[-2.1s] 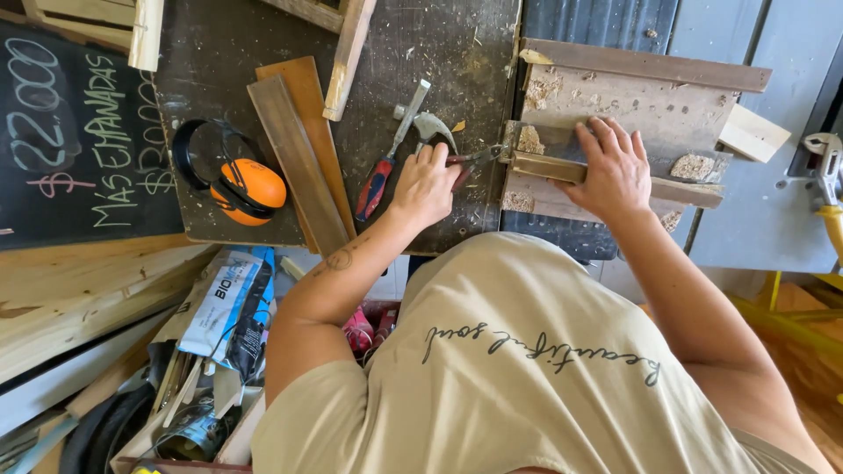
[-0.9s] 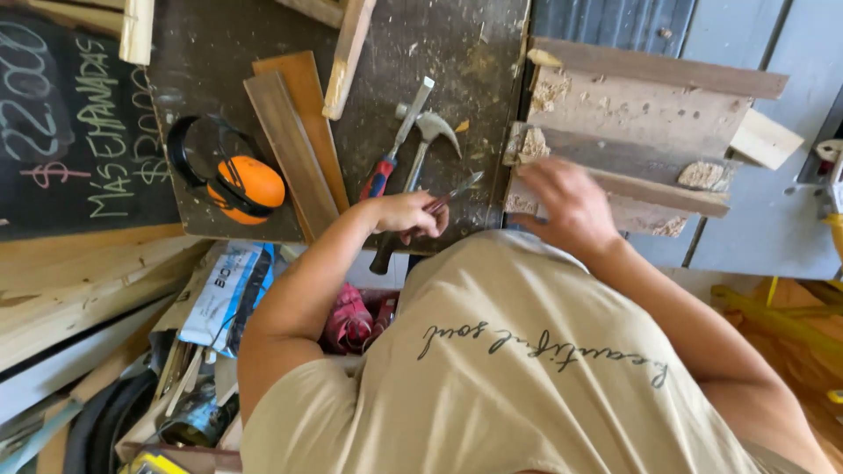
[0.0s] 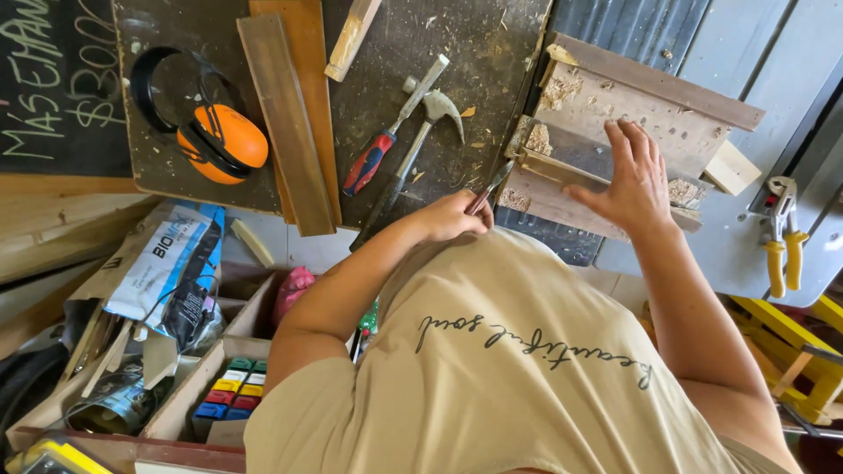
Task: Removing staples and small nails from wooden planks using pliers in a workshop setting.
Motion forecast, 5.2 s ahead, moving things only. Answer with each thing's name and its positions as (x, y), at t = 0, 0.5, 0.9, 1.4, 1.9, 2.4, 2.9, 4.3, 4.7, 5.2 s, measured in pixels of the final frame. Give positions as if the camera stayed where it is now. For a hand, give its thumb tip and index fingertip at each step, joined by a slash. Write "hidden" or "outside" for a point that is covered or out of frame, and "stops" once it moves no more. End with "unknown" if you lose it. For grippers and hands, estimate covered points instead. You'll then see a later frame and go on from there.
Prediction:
red-handled pliers: (487, 192) (507, 176) (502, 162) (504, 182) (442, 186) (428, 221) (499, 191) (446, 195) (479, 179) (496, 165)
joined brown wooden slats: (609, 176) (614, 178) (613, 171) (614, 174) (609, 179) (604, 180) (600, 179) (608, 188) (621, 179) (629, 178)
left hand: (486, 236)/(493, 231) (504, 216)/(505, 218) (484, 194)/(473, 188) (503, 225)/(505, 225) (436, 222)/(429, 219) (439, 249)/(443, 246) (509, 227)/(508, 222) (454, 228)/(455, 223) (460, 213)/(454, 204) (459, 181)/(455, 189)
right hand: (563, 192)/(608, 125) (565, 187)/(595, 137) (564, 184)/(594, 135) (563, 186)/(591, 136) (553, 186)/(574, 139) (461, 180)/(460, 179) (560, 182)/(590, 140) (568, 199)/(579, 150) (574, 188)/(576, 145) (571, 187)/(586, 137)

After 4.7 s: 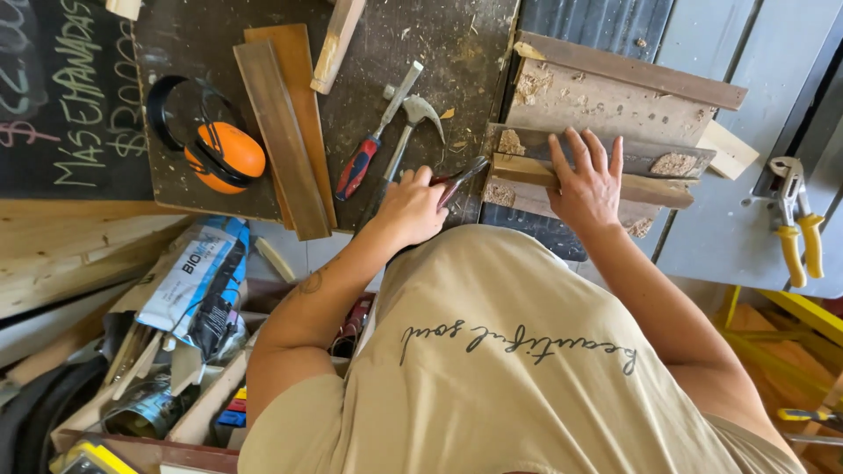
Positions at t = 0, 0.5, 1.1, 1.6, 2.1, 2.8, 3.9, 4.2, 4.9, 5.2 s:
red-handled pliers: (460, 178) (474, 163) (486, 151) (475, 154) (485, 149) (492, 111) (442, 174) (479, 150) (484, 157) (475, 152)
joined brown wooden slats: (597, 167) (605, 166) (612, 164) (608, 163) (610, 163) (609, 162) (606, 165) (612, 160) (609, 168) (616, 165)
left hand: (443, 211)/(439, 203) (439, 179)/(437, 188) (460, 153)/(450, 152) (437, 177)/(440, 183) (459, 147)/(450, 144) (473, 109)/(457, 103) (417, 206)/(417, 208) (443, 162)/(438, 168) (458, 165)/(446, 161) (444, 165)/(435, 158)
right hand: (556, 181)/(549, 137) (553, 181)/(559, 129) (556, 176)/(557, 125) (542, 177)/(555, 125) (544, 181)/(556, 125) (541, 178)/(555, 124) (523, 182)/(541, 127) (537, 185)/(557, 123) (528, 199)/(550, 133) (530, 192)/(551, 128)

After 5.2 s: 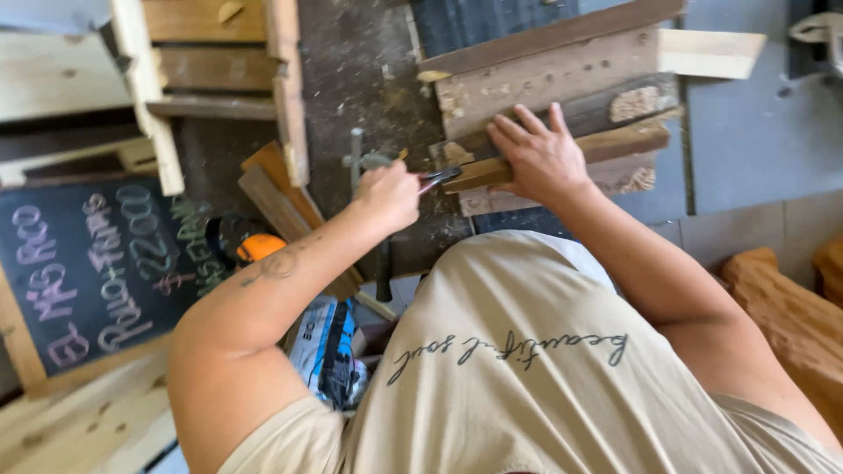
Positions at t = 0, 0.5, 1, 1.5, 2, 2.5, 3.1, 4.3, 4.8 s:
red-handled pliers: (436, 179) (430, 173) (427, 185) (428, 189) (415, 181) (427, 176) (429, 178) (433, 194) (446, 213)
joined brown wooden slats: (564, 138) (563, 138) (561, 139) (557, 134) (556, 137) (555, 136) (556, 137) (558, 147) (562, 156)
left hand: (411, 203)/(404, 199) (407, 186)/(401, 186) (420, 207)/(401, 212) (425, 212)/(402, 218) (420, 204)/(403, 214) (418, 195)/(409, 201) (421, 198)/(411, 203) (423, 218)/(414, 217) (454, 235)/(437, 242)
right hand: (499, 194)/(491, 129) (498, 194)/(493, 131) (497, 192)/(492, 128) (500, 187)/(489, 124) (501, 185)/(489, 125) (498, 187)/(487, 124) (494, 187)/(490, 125) (494, 201)/(488, 132) (494, 211)/(489, 137)

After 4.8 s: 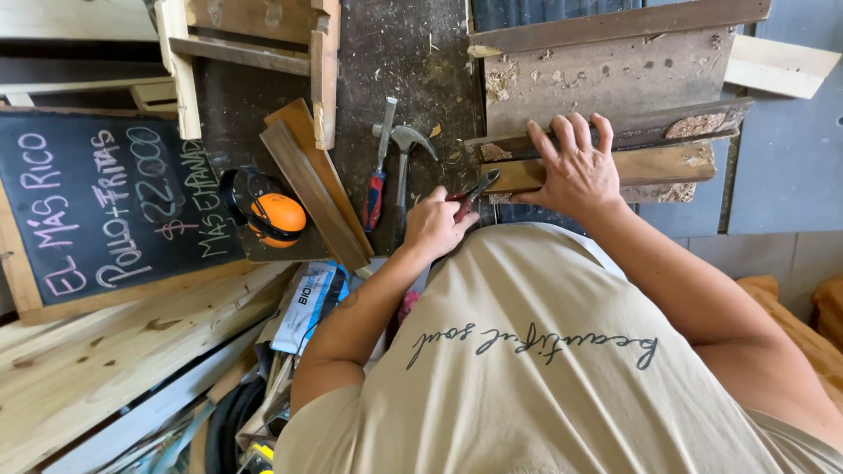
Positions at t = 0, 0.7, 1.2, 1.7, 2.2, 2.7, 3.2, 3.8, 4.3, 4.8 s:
red-handled pliers: (470, 195) (472, 197) (483, 203) (484, 218) (489, 201) (470, 180) (475, 184) (462, 192) (471, 185) (443, 215)
left hand: (476, 219)/(457, 223) (481, 220)/(454, 233) (497, 229)/(484, 238) (501, 240)/(480, 242) (498, 231)/(490, 240) (451, 200)/(453, 195) (461, 213)/(453, 194) (444, 228)/(458, 212) (445, 211)/(449, 193) (449, 243)/(462, 232)
right hand: (521, 200)/(531, 121) (524, 201)/(534, 128) (522, 200)/(540, 129) (526, 200)/(535, 133) (527, 198)/(541, 126) (524, 198)/(538, 126) (510, 199)/(531, 125) (511, 194)/(529, 135) (508, 197)/(529, 130) (499, 212)/(490, 146)

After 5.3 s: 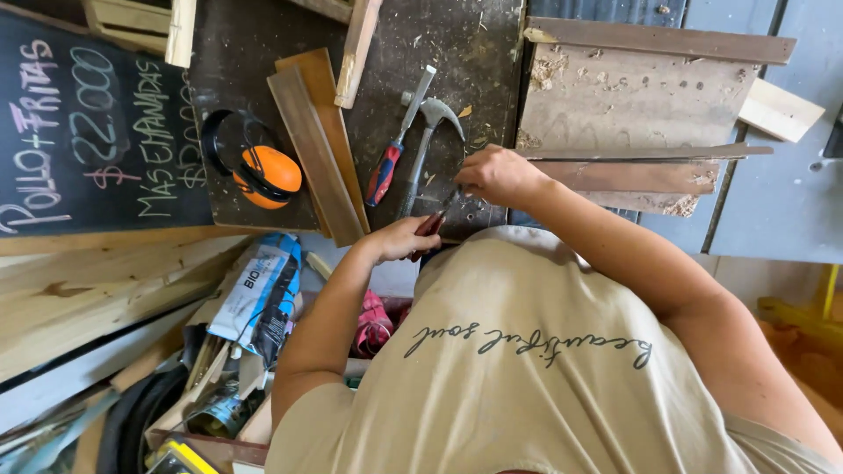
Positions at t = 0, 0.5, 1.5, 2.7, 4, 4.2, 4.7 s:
red-handled pliers: (436, 219) (474, 204) (498, 180) (483, 179) (492, 180) (494, 177) (448, 180)
joined brown wooden slats: (619, 170) (617, 165) (628, 154) (630, 150) (628, 146) (626, 147) (621, 157)
left hand: (440, 240)/(436, 242) (474, 237)/(457, 222) (473, 200)/(478, 177) (469, 212)/(482, 192) (478, 210)/(476, 191) (481, 202)/(480, 186) (462, 211)/(448, 192)
right hand: (464, 197)/(464, 185) (557, 204)/(551, 131) (554, 188)/(563, 139) (548, 183)/(563, 128) (547, 192)/(561, 124) (549, 193)/(561, 127) (549, 184)/(559, 131)

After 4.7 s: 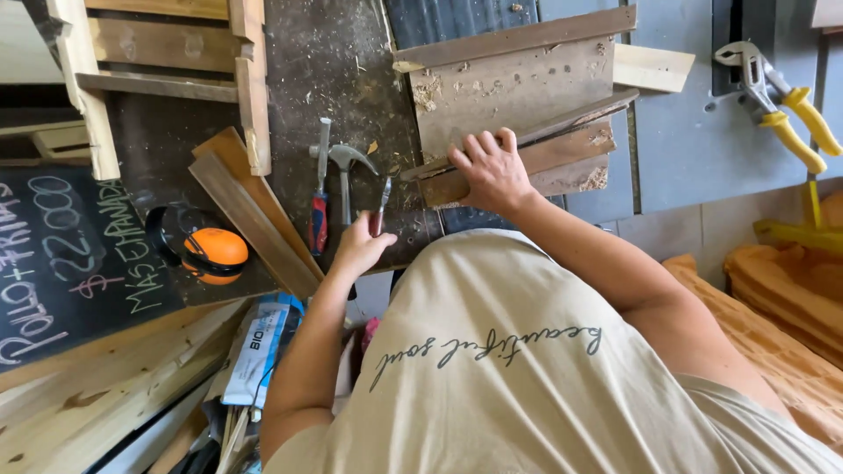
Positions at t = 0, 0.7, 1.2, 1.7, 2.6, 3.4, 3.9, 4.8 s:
red-handled pliers: (379, 213) (392, 237) (382, 250) (311, 221) (301, 231) stops
left hand: (395, 240)/(381, 224) (399, 258)/(397, 239) (380, 267)/(382, 247) (321, 243)/(303, 230) (392, 202)/(382, 183) (394, 191)/(381, 173) (397, 196)/(396, 200) (378, 235)/(362, 223)
right hand: (465, 195)/(451, 149) (405, 233)/(381, 206) (404, 238)/(401, 224) (394, 199)/(383, 189) (397, 214)/(388, 209) (410, 222)/(410, 218) (411, 221)/(411, 218) (431, 197)/(422, 212)

